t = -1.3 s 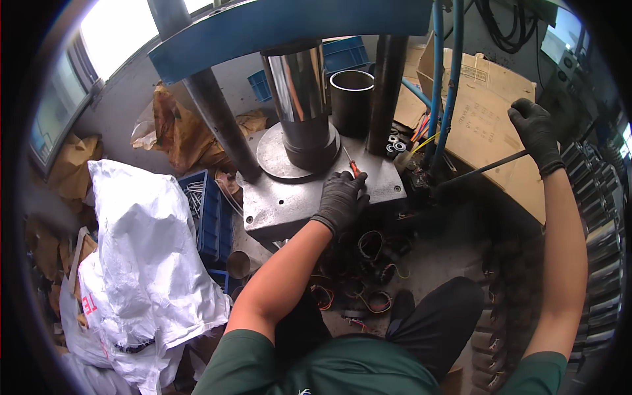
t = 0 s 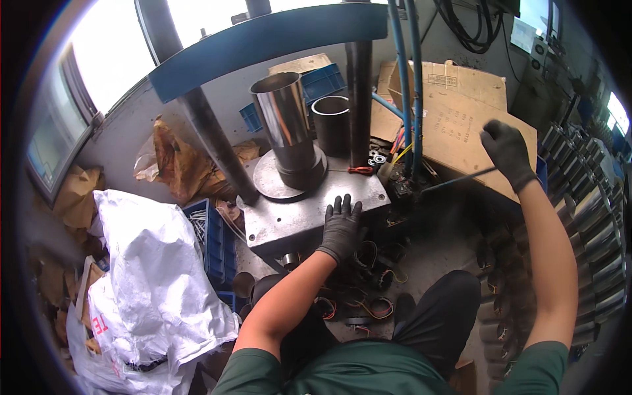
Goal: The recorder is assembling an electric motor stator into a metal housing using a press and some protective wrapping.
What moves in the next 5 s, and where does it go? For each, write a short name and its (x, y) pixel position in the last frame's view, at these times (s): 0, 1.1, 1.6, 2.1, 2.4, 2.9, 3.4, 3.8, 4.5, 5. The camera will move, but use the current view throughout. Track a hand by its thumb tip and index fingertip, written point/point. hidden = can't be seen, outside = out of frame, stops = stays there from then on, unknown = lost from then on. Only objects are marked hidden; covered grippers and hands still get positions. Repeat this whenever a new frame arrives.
shiny steel motor housing with stator: (281, 111) (290, 121) (326, 170) (351, 216) (356, 216) (436, 247) (460, 322) (459, 331) (457, 298) (461, 250)
dull metal pressing cylinder: (294, 155) (299, 169) (307, 172) (313, 175) (303, 171) (310, 195) (292, 196) (289, 195) (306, 199) (310, 203)
press lever with ball knob: (462, 178) (472, 215) stops
left hand: (366, 234)/(366, 206) (304, 191)/(314, 188) (283, 181)/(296, 173) (319, 170)/(320, 159) (324, 156)/(317, 154) (298, 154)/(294, 152) (278, 151)/(270, 154) (289, 150)/(281, 151) (303, 153)/(296, 157) (302, 156)/(296, 159)
right hand: (485, 134)/(488, 132) (265, 117)/(265, 102) (334, 210)/(325, 174) (333, 253)/(338, 241) (364, 226)/(358, 226) (440, 238)/(428, 239) (448, 317)/(451, 319) (447, 337)/(453, 338) (451, 305)/(448, 306) (456, 254)/(456, 253)

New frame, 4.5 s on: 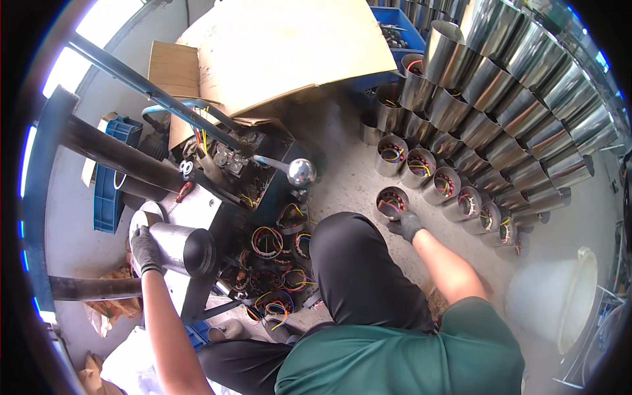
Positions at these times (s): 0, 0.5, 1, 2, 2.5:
shiny steel motor housing with stator: (391, 205) (360, 155) (373, 141) hidden hidden
dull metal pressing cylinder: (181, 249) (182, 253) (195, 244) (177, 234) (123, 220)
left hand: (141, 224)/(145, 227) (140, 231)/(143, 233) (151, 228)/(153, 222) (175, 240)/(187, 232) (142, 226)/(140, 205)
right hand: (392, 215)/(391, 215) (360, 162)/(361, 160) (354, 170)/(351, 173) (177, 254)/(172, 244) (131, 238)/(129, 235)

